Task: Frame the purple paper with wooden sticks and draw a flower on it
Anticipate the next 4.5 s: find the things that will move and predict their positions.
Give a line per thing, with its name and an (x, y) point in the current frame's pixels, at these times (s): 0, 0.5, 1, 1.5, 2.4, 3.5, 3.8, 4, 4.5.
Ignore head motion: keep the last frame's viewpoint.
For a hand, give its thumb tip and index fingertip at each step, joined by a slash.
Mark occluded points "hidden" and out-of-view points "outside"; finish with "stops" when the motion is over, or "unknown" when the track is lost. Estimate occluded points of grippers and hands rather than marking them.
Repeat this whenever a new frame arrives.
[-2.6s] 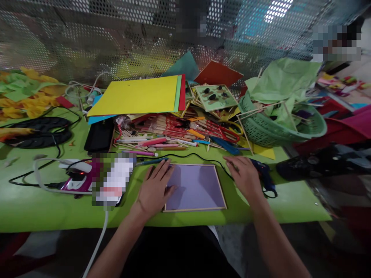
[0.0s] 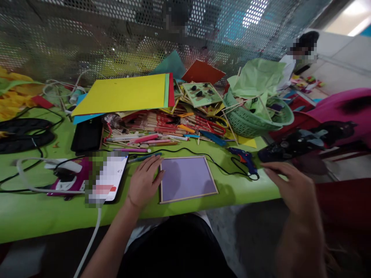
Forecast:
left hand: (162, 170)/(164, 160) (163, 172)/(165, 161) (164, 175)/(166, 163) (165, 175)/(167, 164) (164, 175)/(166, 164) (164, 176)/(167, 165) (166, 178)/(169, 167) (166, 178)/(170, 168) (166, 180)/(170, 171)
right hand: (263, 168)/(260, 165) (213, 154)/(211, 153) (213, 151)/(212, 152) (213, 150)/(212, 151) (215, 145)/(212, 146) (224, 158)/(224, 160) (274, 189)/(274, 186) (287, 196)/(284, 189) (226, 160)/(224, 161)

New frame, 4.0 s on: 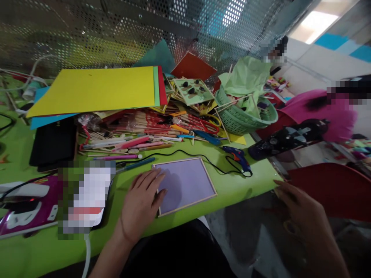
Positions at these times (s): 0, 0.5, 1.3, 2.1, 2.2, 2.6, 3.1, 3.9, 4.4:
yellow pen: hidden hidden hidden hidden hidden (171, 159) (197, 182) (213, 163) (217, 156)
left hand: (163, 188)/(167, 175) (163, 189)/(166, 178) (176, 201)/(172, 179) (174, 193)/(171, 178) (170, 189)/(169, 174) (153, 176)/(150, 155) (177, 191)/(175, 191) (176, 205)/(178, 199) (177, 206)/(180, 197)
right hand: (278, 191)/(274, 184) (222, 160)/(219, 161) (182, 150)/(179, 150) (169, 149)/(168, 149) (170, 149)/(168, 149) (181, 160)/(176, 159) (189, 185)/(182, 184) (219, 155)/(212, 161) (223, 151)/(217, 154)

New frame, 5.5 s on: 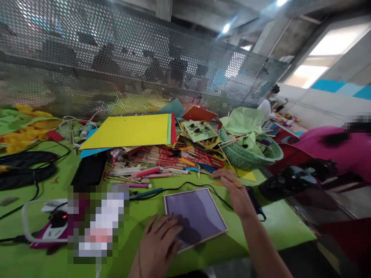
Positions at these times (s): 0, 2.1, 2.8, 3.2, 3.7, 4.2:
yellow pen: (231, 180) hidden hidden (205, 200) (194, 199) (193, 202)
green framed card with black stones: (199, 130) (167, 123) (169, 126) stops
left hand: (175, 238)/(183, 229) (178, 239)/(181, 230) (180, 245)/(184, 234) (181, 250)/(184, 238) (182, 250)/(183, 238) (184, 255)/(186, 239)
right hand: (221, 177)/(214, 177) (184, 136)/(177, 128) unknown

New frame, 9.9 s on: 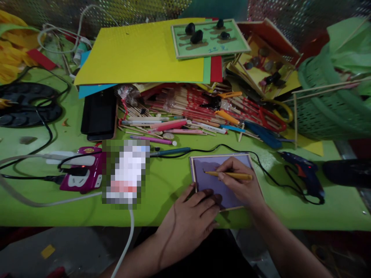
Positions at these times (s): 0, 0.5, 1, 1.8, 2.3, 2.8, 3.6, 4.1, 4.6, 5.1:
yellow pen: (228, 175) (229, 175) (230, 174) (230, 171) (233, 168) stops
left hand: (218, 223)/(222, 208) (217, 223)/(222, 208) (218, 223)/(222, 208) (219, 223)/(222, 207) (218, 223)/(222, 207) (228, 218)/(227, 203) (226, 217)/(227, 204) stops
right hand: (219, 173)/(220, 174) (219, 173)/(222, 174) (221, 171)/(223, 173) (221, 168)/(223, 171) (226, 167)/(227, 164) (224, 166)/(226, 167) (222, 165)/(225, 167) (222, 166)/(225, 169) stops

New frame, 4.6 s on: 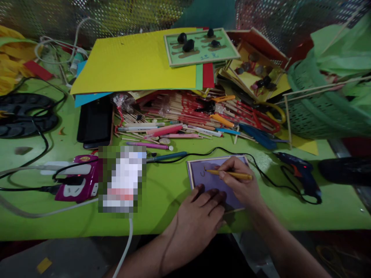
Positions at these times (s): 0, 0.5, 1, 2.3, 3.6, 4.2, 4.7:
right hand: (219, 171)/(222, 173) (221, 170)/(225, 172) (222, 167)/(225, 170) (225, 173)/(228, 174) (224, 173)/(229, 176) (227, 172)/(230, 174) (227, 169)/(231, 173)

